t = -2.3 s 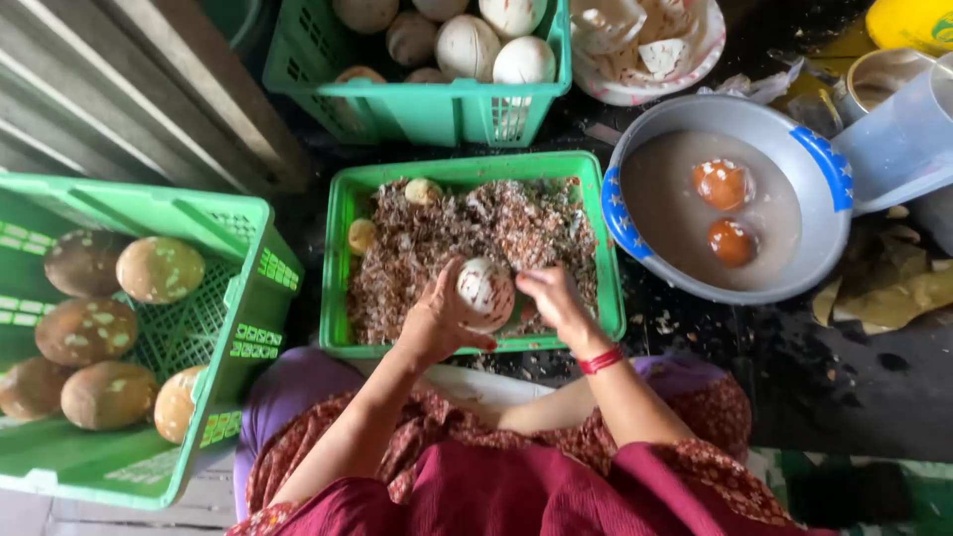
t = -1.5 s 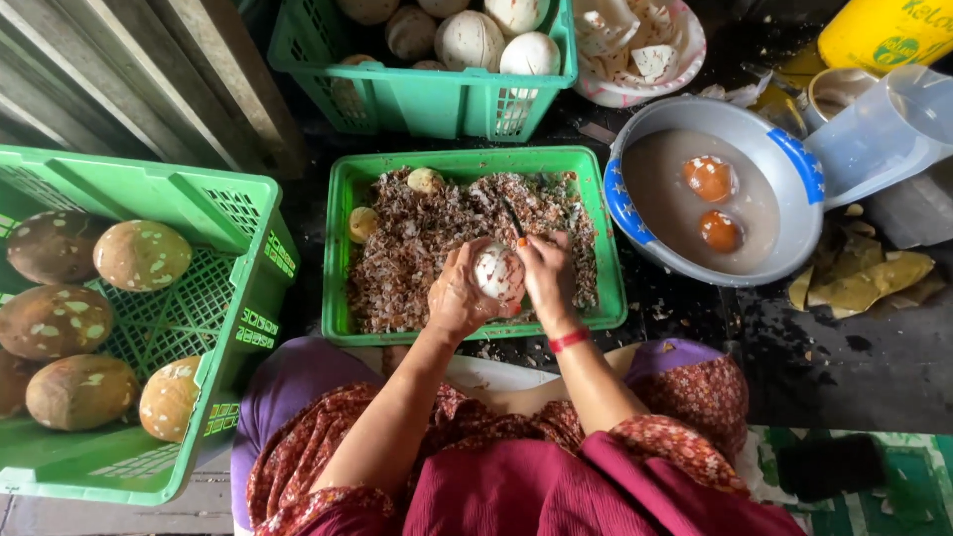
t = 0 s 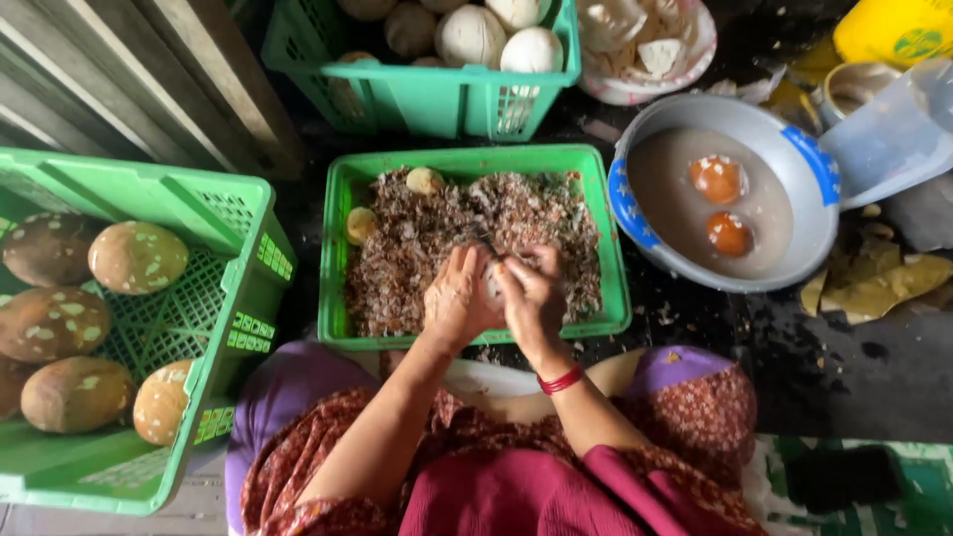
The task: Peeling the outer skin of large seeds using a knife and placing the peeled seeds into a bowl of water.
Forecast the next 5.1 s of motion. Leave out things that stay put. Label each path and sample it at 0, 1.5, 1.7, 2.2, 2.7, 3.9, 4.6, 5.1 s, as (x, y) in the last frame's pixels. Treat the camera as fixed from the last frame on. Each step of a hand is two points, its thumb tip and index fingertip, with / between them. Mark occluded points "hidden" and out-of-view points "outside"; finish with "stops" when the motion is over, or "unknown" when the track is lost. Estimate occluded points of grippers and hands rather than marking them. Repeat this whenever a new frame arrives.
black-handled peeling knife: (494, 249) (529, 247) (527, 248) (531, 246) (530, 246) (517, 242) (516, 238) (471, 270)
left hand: (505, 308)/(488, 250) (515, 327)/(501, 248) (343, 242)/(362, 204) (335, 365)/(307, 309) (514, 330)/(498, 241) (516, 321)/(485, 245) (518, 321)/(484, 242) (509, 285)/(485, 241)
right hand: (495, 267)/(498, 271) (534, 257)/(533, 266) (533, 266)/(525, 288) (533, 264)/(527, 269) (530, 268)/(524, 272) (521, 264)/(514, 262) (521, 261)/(513, 259) (487, 279)/(485, 272)

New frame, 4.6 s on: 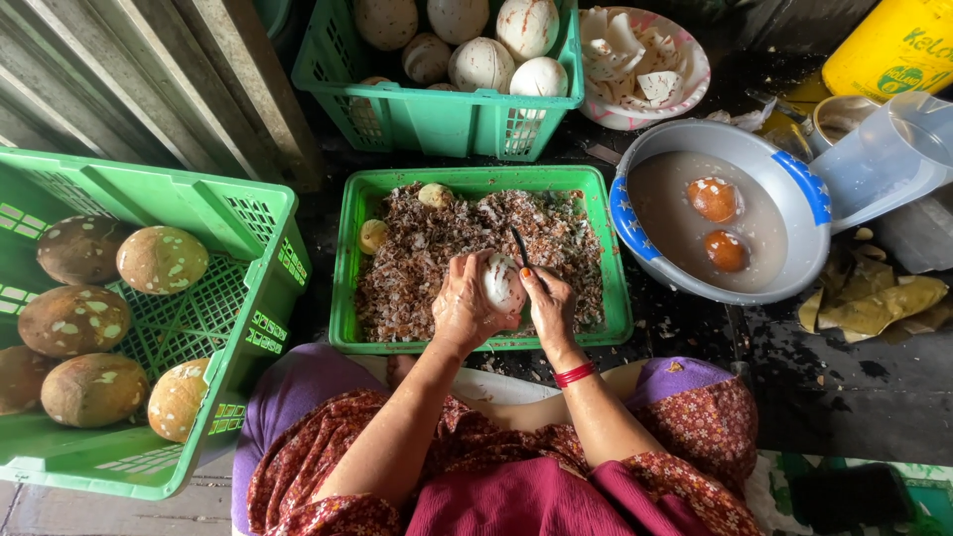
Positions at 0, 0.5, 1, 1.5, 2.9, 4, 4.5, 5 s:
black-handled peeling knife: (521, 250) (478, 278) (458, 289) (570, 296) hidden (562, 262) (531, 246) (527, 247)
left hand: (522, 329)/(490, 253) (514, 295)/(491, 253) (501, 296)/(486, 254) (517, 325)/(491, 251) (519, 329)/(492, 253) (520, 326)/(495, 253) (515, 331)/(494, 259) (523, 321)/(502, 253)
right hand: (526, 272)/(517, 271) (493, 288)/(491, 282) (480, 297)/(476, 280) (577, 262)/(573, 268) (545, 260)/(543, 250) (560, 266)/(556, 265) (528, 264)/(523, 258) (528, 267)/(524, 265)

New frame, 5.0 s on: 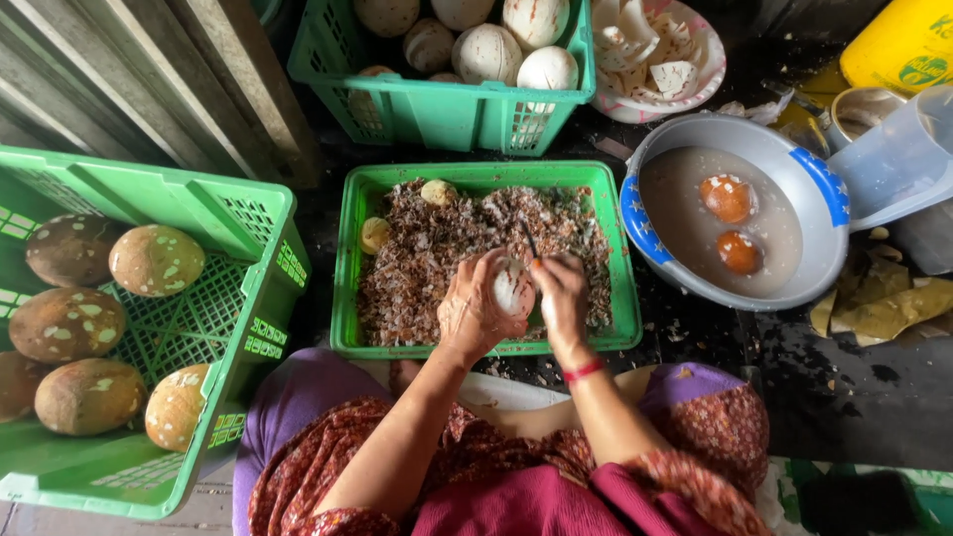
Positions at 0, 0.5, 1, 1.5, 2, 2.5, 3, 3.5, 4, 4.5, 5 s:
black-handled peeling knife: (530, 244) (499, 262) (519, 257) (524, 257) (529, 245) (477, 294) (532, 252) (543, 256) (545, 254) (500, 257) (488, 283)
left hand: (526, 320)/(504, 251) (521, 318)/(496, 254) (527, 321)/(507, 254) (521, 314)/(506, 248) (528, 329)/(513, 254) (525, 300)/(514, 257) (529, 323)/(512, 255) (525, 326)/(518, 251) (531, 316)/(505, 254) (526, 320)/(504, 250) (520, 306)/(512, 254)
right hand: (531, 265)/(526, 262) (514, 283)/(508, 279) (516, 267)/(513, 267) (520, 264)/(515, 271) (528, 266)/(520, 281) (500, 302)/(498, 286) (531, 254)/(528, 261) (543, 266)/(529, 263) (533, 269)/(534, 276) (508, 276)/(506, 267) (504, 296)/(502, 282)

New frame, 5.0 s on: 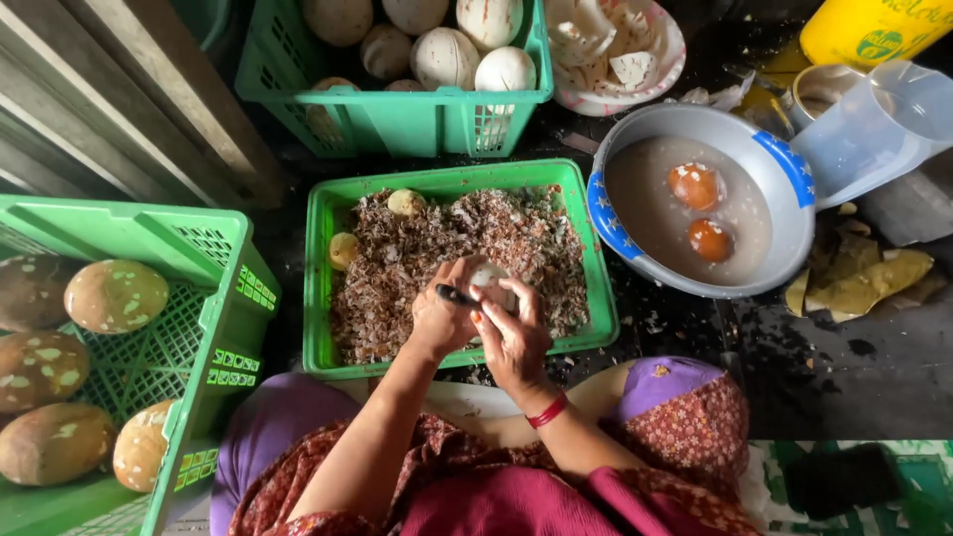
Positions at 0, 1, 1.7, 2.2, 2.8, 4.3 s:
black-handled peeling knife: (457, 296) (491, 272) (510, 260) (448, 292) (525, 246) (448, 286)
left hand: (496, 313)/(485, 261) (501, 318)/(471, 252) (511, 338)/(464, 247) (491, 317)/(461, 260) (498, 329)/(466, 261) (488, 307)/(475, 261)
right hand: (474, 308)/(472, 293) (489, 289)/(484, 292) (506, 271)/(500, 273) (468, 302)/(466, 291) (523, 264)/(514, 263) (470, 294)/(465, 283)

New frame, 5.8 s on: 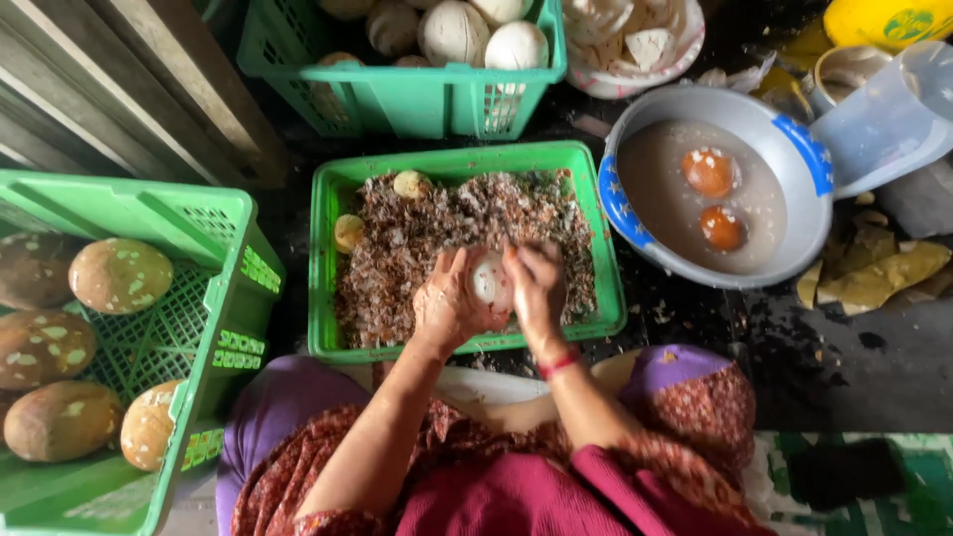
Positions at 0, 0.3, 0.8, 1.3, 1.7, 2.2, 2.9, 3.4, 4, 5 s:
black-handled peeling knife: (509, 244) (502, 232) (513, 233) (522, 236) (501, 259) (515, 230) (505, 237) (537, 236) (451, 277) (496, 249)
left hand: (508, 308)/(487, 247) (505, 316)/(489, 250) (511, 326)/(499, 251) (517, 313)/(481, 240) (505, 323)/(480, 240) (516, 321)/(492, 247) (521, 317)/(495, 239) (520, 316)/(450, 229) (500, 294)/(489, 242) (509, 314)/(489, 246)
right hand: (501, 248)/(497, 249) (505, 243)/(501, 248) (512, 250)/(507, 255) (520, 256)/(518, 269) (501, 274)/(500, 278) (513, 245)/(510, 247) (502, 262)/(506, 253) (535, 254)/(528, 255) (474, 288)/(468, 269) (497, 266)/(501, 276)

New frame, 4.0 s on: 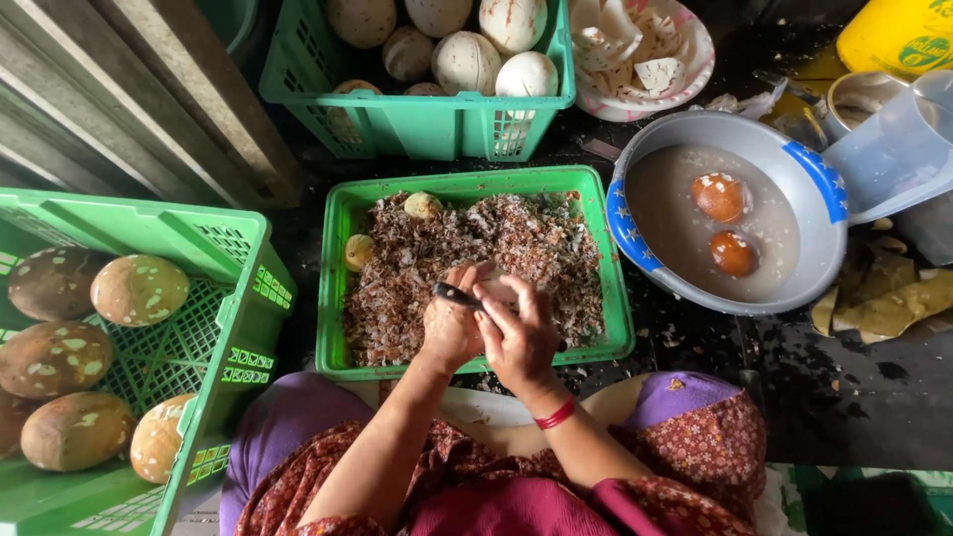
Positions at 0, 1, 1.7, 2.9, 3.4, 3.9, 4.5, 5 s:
black-handled peeling knife: (459, 296) (503, 268) (535, 248) (524, 254) (524, 263) (523, 268) (516, 256) (526, 256)
left hand: (507, 312)/(495, 261) (516, 332)/(495, 265) (507, 326)/(463, 231) (518, 339)/(472, 263) (510, 339)/(502, 277) (513, 343)/(487, 267) (514, 344)/(481, 265) (514, 337)/(499, 263)
right hand: (482, 307)/(475, 288) (504, 285)/(507, 295) (531, 269)/(534, 267) (515, 266)/(517, 261) (524, 276)/(514, 279) (519, 274)/(511, 275) (522, 273)/(514, 286) (523, 277)/(512, 286)

